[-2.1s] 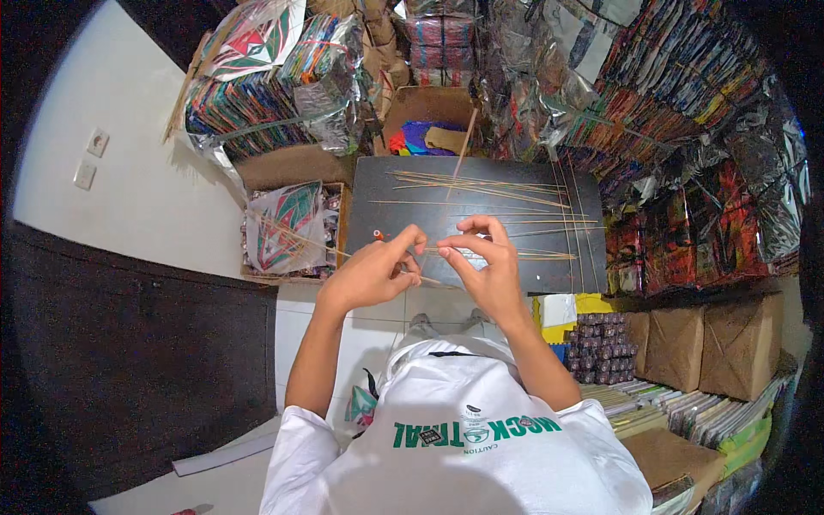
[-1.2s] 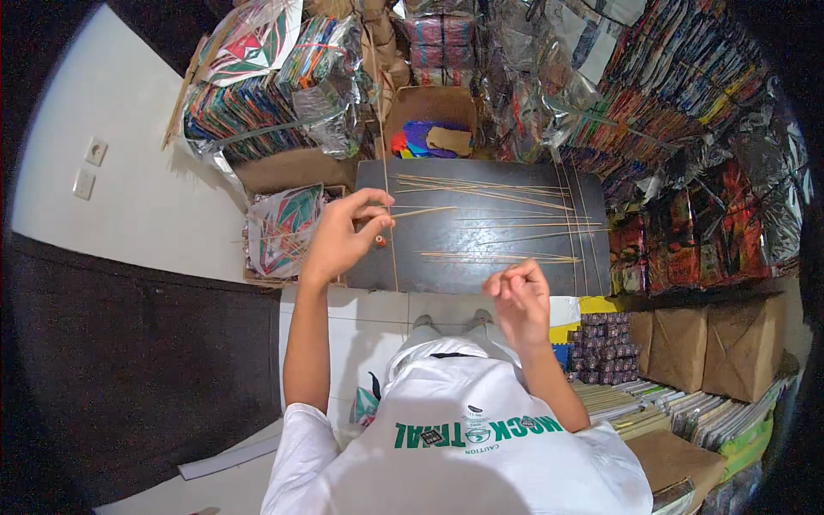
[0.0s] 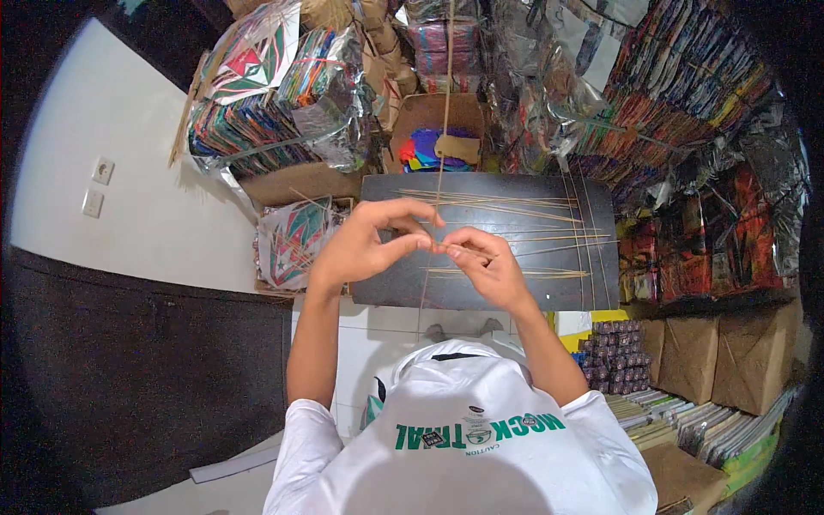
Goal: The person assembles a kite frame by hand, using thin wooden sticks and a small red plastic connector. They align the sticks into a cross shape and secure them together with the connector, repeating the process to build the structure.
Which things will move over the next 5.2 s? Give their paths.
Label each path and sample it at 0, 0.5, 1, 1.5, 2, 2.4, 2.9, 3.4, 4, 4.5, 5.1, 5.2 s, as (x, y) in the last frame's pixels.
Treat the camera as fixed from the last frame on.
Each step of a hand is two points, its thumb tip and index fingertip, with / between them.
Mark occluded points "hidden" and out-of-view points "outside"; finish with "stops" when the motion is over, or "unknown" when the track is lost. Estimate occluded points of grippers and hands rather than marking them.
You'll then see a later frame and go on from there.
crossed thin wooden sticks (kite frame): (433, 246) (397, 264) (376, 299) (366, 244) (402, 251) (408, 253) (425, 242) (414, 252) (416, 258) (417, 286) (363, 275) (360, 254)
left hand: (428, 243)/(435, 224) (398, 270)/(410, 255) (387, 296)/(397, 299) (356, 253)/(365, 233) (394, 254)/(398, 241) (400, 260)/(403, 242) (405, 272)/(398, 254) (407, 260)/(407, 250) (410, 262)/(414, 259) (415, 291)/(421, 289) (361, 277)/(359, 273) (360, 258)/(358, 257)
right hand: (448, 250)/(439, 245) (497, 218)/(498, 215) (513, 222)/(511, 221) (501, 276)/(492, 280) (432, 273)/(423, 233) (413, 261)/(411, 249) (432, 246)/(425, 245) (421, 257)/(414, 252) (419, 265)/(421, 254) (432, 275)/(434, 269) (452, 304)/(444, 306) (439, 319)/(429, 322)

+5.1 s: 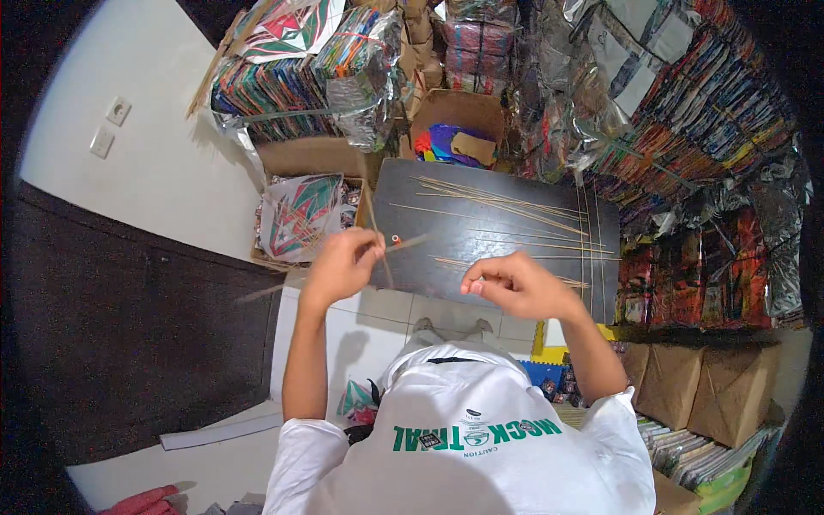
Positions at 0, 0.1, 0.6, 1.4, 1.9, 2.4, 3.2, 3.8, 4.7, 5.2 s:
crossed thin wooden sticks (kite frame): (382, 251) (383, 229) (381, 293) (408, 237) (416, 244) (415, 244) (386, 299) (381, 291) (384, 313) (393, 255)
left hand: (380, 253)/(378, 249) (383, 233)/(381, 232) (381, 303)/(382, 295) (405, 238)/(408, 234) (412, 245)/(415, 239) (411, 244)/(414, 240) (385, 307)/(386, 304) (378, 298)/(379, 293) (382, 307)/(385, 305) (391, 254)/(392, 254)
right hand: (475, 289)/(465, 291) (461, 302)/(449, 305) (473, 265)/(466, 273) (442, 291)/(434, 280) (451, 264)/(447, 267) (467, 257)/(456, 237) (456, 286)/(448, 287) (471, 276)/(463, 276) (464, 280)/(457, 289) (424, 324)/(418, 328)

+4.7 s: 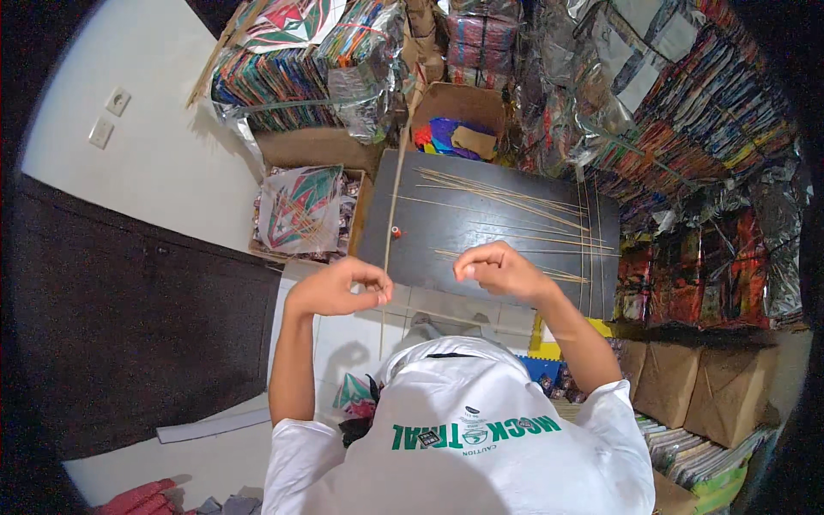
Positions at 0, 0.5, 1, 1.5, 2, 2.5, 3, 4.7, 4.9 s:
crossed thin wooden sticks (kite frame): (384, 303) (393, 244) (386, 284) (397, 265) (402, 246) (400, 296) (406, 248) (411, 288) (405, 285)
left hand: (381, 297)/(385, 295) (392, 244)/(393, 243) (386, 284)/(383, 278) (397, 266)/(394, 268) (400, 247)/(399, 240) (397, 302)/(398, 298) (402, 248)/(405, 246) (406, 293)/(405, 288) (404, 287)/(402, 281)
right hand: (465, 271)/(458, 279) (424, 315)/(417, 319) (455, 296)/(443, 299) (438, 302)/(431, 308) (462, 304)/(446, 304) (472, 283)/(462, 289) (435, 315)/(425, 318) (462, 309)/(448, 311) (470, 318)/(446, 314)

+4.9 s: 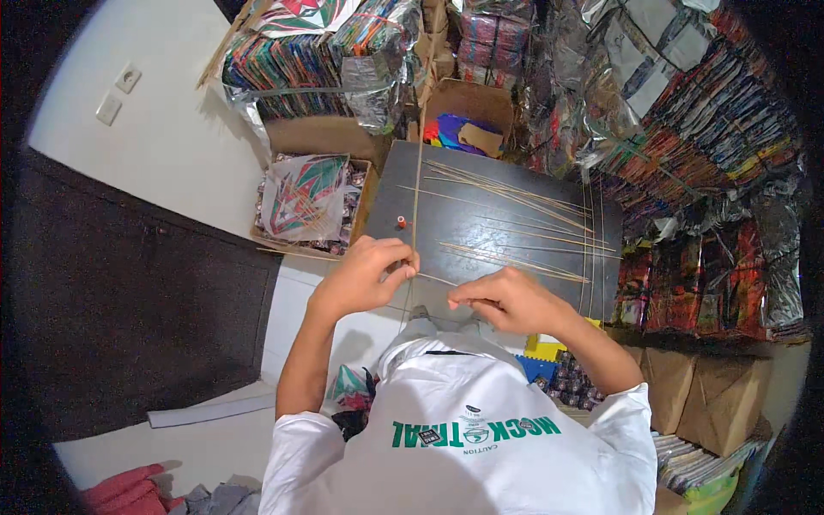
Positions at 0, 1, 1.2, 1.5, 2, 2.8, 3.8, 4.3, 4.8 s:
crossed thin wooden sticks (kite frame): (412, 272) (415, 283) (415, 276) (414, 234) (415, 290) (416, 226) (398, 208) (388, 211) (397, 212)
left hand: (411, 274)/(409, 268) (416, 285)/(416, 283) (411, 278)/(413, 274) (411, 236)/(411, 233) (413, 286)/(414, 285) (410, 232)/(413, 226) (392, 216)/(395, 204) (382, 218)/(383, 207) (389, 219)/(394, 207)
right hand: (477, 307)/(453, 302) (469, 272)/(458, 276) (470, 291)/(456, 291) (450, 295)/(439, 295) (464, 273)/(455, 276) (458, 279)/(446, 273) (418, 276)/(412, 265) (415, 277)/(410, 268) (430, 254)/(424, 252)

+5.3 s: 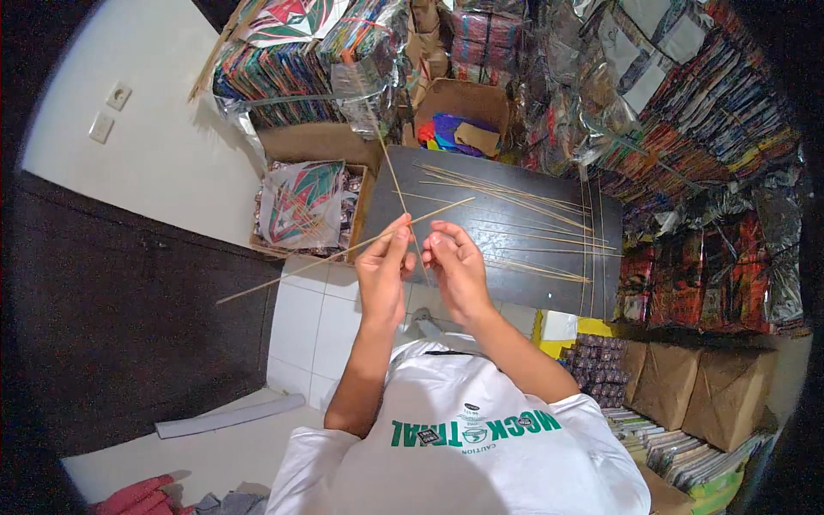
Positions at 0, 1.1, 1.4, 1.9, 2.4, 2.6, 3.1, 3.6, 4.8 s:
crossed thin wooden sticks (kite frame): (409, 223) (420, 225) (424, 224) (424, 226) (424, 225) (426, 226) (434, 224) (418, 213) (390, 218)
left hand: (402, 231)/(405, 217) (411, 232)/(421, 229) (414, 231)/(424, 230) (415, 232)/(423, 232) (415, 231)/(423, 226) (417, 232)/(425, 222) (427, 229)/(434, 220) (411, 220)/(417, 211) (381, 225)/(389, 213)
right hand: (435, 238)/(432, 231) (428, 254)/(423, 256) (421, 261)/(424, 258) (434, 250)/(431, 250) (459, 231)/(453, 230) (478, 215)/(470, 214) (505, 174)/(496, 173) (488, 200)/(477, 198) (433, 261)/(425, 261)

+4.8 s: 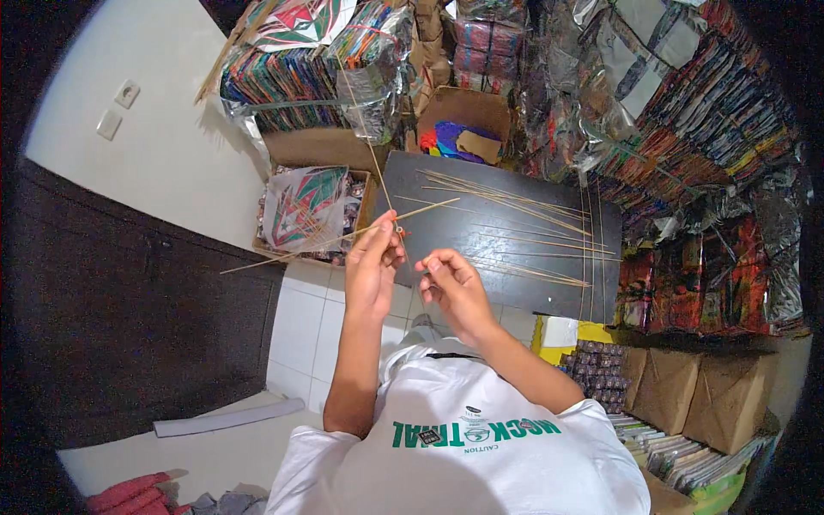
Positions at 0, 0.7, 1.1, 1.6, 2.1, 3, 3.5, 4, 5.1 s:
crossed thin wooden sticks (kite frame): (393, 219) (416, 226) (420, 226) (424, 225) (421, 223) (419, 222) (420, 220) (427, 221) (409, 224)
left hand: (384, 225)/(392, 214) (405, 233)/(410, 221) (409, 232)/(415, 221) (412, 230)/(418, 221) (411, 227)/(419, 220) (413, 227)/(420, 220) (412, 224)/(420, 218) (419, 228)/(424, 220) (402, 231)/(408, 223)
right hand: (434, 261)/(427, 261) (427, 244)/(421, 241) (425, 244)/(417, 247) (422, 254)/(418, 248) (425, 244)/(423, 243) (459, 226)/(456, 223) (480, 194)/(469, 199) (489, 197)/(483, 204) (409, 280)/(410, 273)

